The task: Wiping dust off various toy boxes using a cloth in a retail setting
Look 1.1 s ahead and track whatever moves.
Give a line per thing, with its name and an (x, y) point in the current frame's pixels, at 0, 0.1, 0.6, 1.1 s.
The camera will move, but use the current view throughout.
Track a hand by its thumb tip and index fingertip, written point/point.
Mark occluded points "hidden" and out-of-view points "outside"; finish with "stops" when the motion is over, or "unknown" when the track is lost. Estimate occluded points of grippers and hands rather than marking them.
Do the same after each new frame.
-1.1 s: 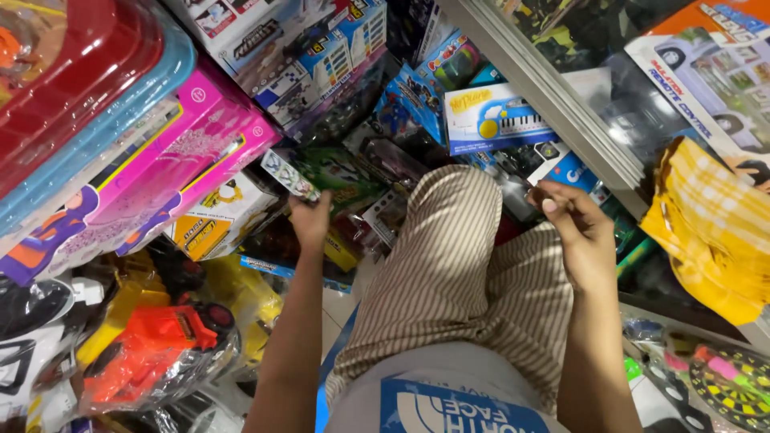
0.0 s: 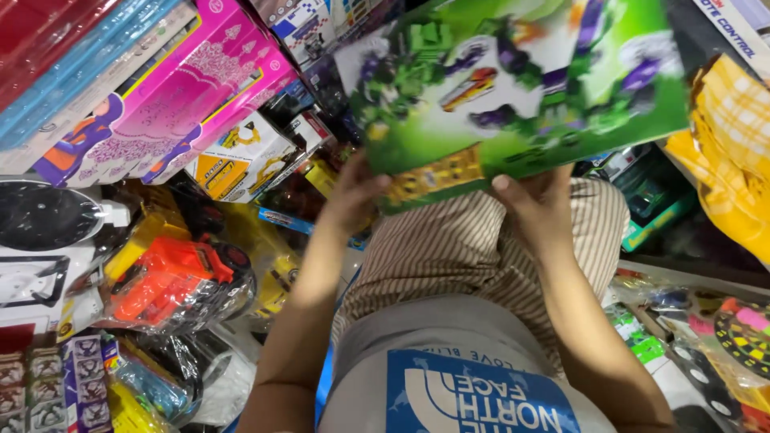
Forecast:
green Heroism toy box: (511, 90) (539, 76) (534, 122) (500, 124)
left hand: (393, 181)/(386, 143) (432, 193)/(416, 148) (460, 152)/(450, 116) (449, 143)/(434, 126)
right hand: (490, 183)/(538, 137) (491, 172)/(552, 128) (595, 180)/(625, 115) (640, 203)/(719, 147)

